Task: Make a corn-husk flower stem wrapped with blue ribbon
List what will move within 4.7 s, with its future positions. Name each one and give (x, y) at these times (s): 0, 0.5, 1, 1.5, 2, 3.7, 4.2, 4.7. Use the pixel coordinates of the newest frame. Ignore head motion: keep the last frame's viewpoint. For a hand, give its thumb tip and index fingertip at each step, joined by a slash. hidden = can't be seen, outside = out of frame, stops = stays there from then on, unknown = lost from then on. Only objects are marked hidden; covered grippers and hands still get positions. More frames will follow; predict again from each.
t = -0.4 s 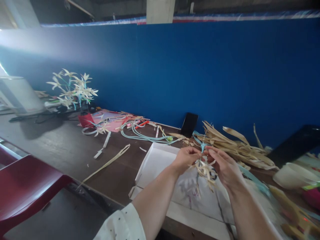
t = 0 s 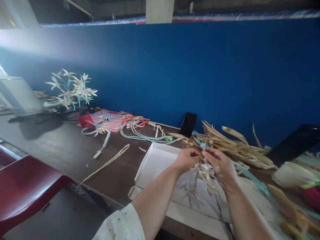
yellow hot glue gun: (291, 211) (291, 211) (291, 211) (291, 211) (291, 211) (291, 211) outside hidden
right hand: (203, 151)/(204, 149) (207, 151)/(205, 146) (209, 150)/(207, 150) (207, 151)/(206, 153) (215, 147)/(208, 146) unknown

